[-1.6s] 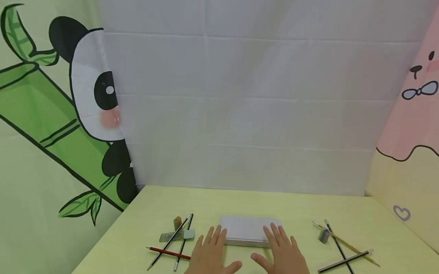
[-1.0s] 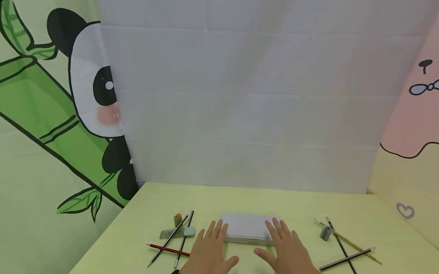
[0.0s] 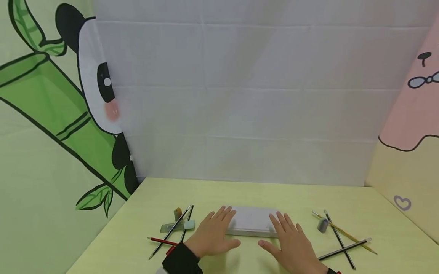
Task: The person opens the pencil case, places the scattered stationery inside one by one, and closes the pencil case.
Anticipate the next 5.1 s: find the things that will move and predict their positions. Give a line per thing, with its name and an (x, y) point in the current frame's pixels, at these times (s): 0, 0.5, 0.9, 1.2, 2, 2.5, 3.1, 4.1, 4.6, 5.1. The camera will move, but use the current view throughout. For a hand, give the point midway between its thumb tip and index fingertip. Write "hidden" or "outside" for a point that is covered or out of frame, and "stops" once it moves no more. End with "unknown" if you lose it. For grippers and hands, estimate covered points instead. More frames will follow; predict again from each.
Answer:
white plastic pencil case: (250, 221) (250, 221) (250, 221) (250, 221) (250, 221) (247, 213) (252, 214) (250, 210) (252, 214) (255, 219)
left hand: (232, 224) (234, 221) (236, 217) (236, 217) (234, 219) (229, 219) (236, 218) (240, 219) (242, 224) (246, 229)
right hand: (258, 228) (260, 228) (263, 229) (264, 230) (265, 232) (273, 226) (278, 203) (262, 176) (257, 179) (259, 182)

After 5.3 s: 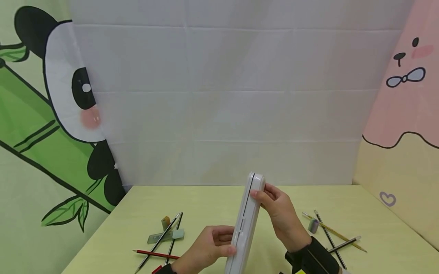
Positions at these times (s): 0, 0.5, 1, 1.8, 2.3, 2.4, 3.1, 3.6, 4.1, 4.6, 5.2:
left hand: (235, 236) (229, 235) (226, 237) (222, 231) (217, 233) (218, 231) (210, 222) (211, 221) (209, 222) stops
right hand: (248, 187) (248, 188) (249, 190) (252, 192) (257, 193) (258, 193) (268, 193) (273, 194) (273, 200) stops

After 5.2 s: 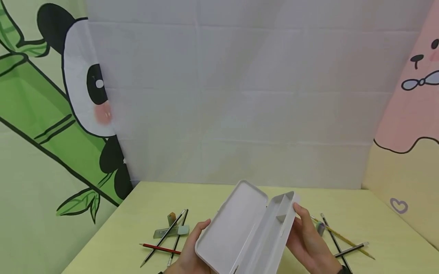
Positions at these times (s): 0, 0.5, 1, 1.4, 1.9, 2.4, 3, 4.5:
white plastic pencil case: (249, 231) (254, 228) (256, 219) (253, 221) (254, 227) (253, 234) (252, 232) (251, 230)
left hand: (212, 223) (215, 216) (220, 227) (213, 221) (212, 216) (214, 219) (217, 217) (220, 211)
right hand: (279, 204) (286, 198) (287, 198) (288, 204) (274, 207) (276, 221) (272, 222) (286, 213)

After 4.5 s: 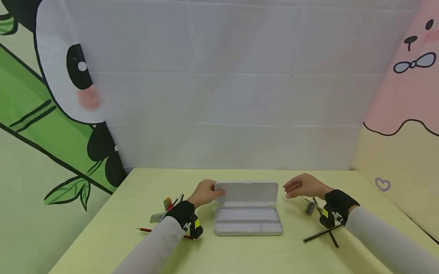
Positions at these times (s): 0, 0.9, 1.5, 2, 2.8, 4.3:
white plastic pencil case: (248, 209) (247, 209) (247, 209) (247, 210) (247, 209) (243, 217)
eraser in purple sleeve: (309, 208) (309, 206) (309, 206) (313, 182) (276, 200) (262, 233)
right hand: (280, 191) (305, 207) (304, 208) (307, 184) (271, 201) (258, 230)

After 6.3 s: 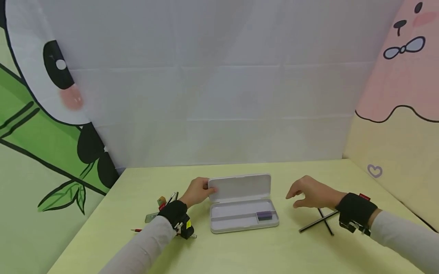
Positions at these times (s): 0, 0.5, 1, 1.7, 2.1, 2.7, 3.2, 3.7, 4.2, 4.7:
black striped pencil: (322, 219) (322, 219) (310, 222) (309, 218) (300, 212) (283, 207) (268, 202) (257, 202) (251, 202) (246, 202)
right hand: (283, 204) (304, 214) (310, 220) (308, 216) (297, 209) (282, 205) (266, 201) (254, 201) (248, 201) (243, 202)

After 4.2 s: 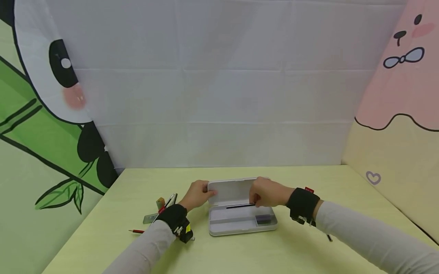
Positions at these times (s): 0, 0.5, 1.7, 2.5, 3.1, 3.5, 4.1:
black striped pencil: (253, 205) (248, 205) (238, 212) (237, 217) stops
right hand: (248, 204) (243, 205) (232, 210) (231, 214) (231, 215) (236, 212) (257, 204)

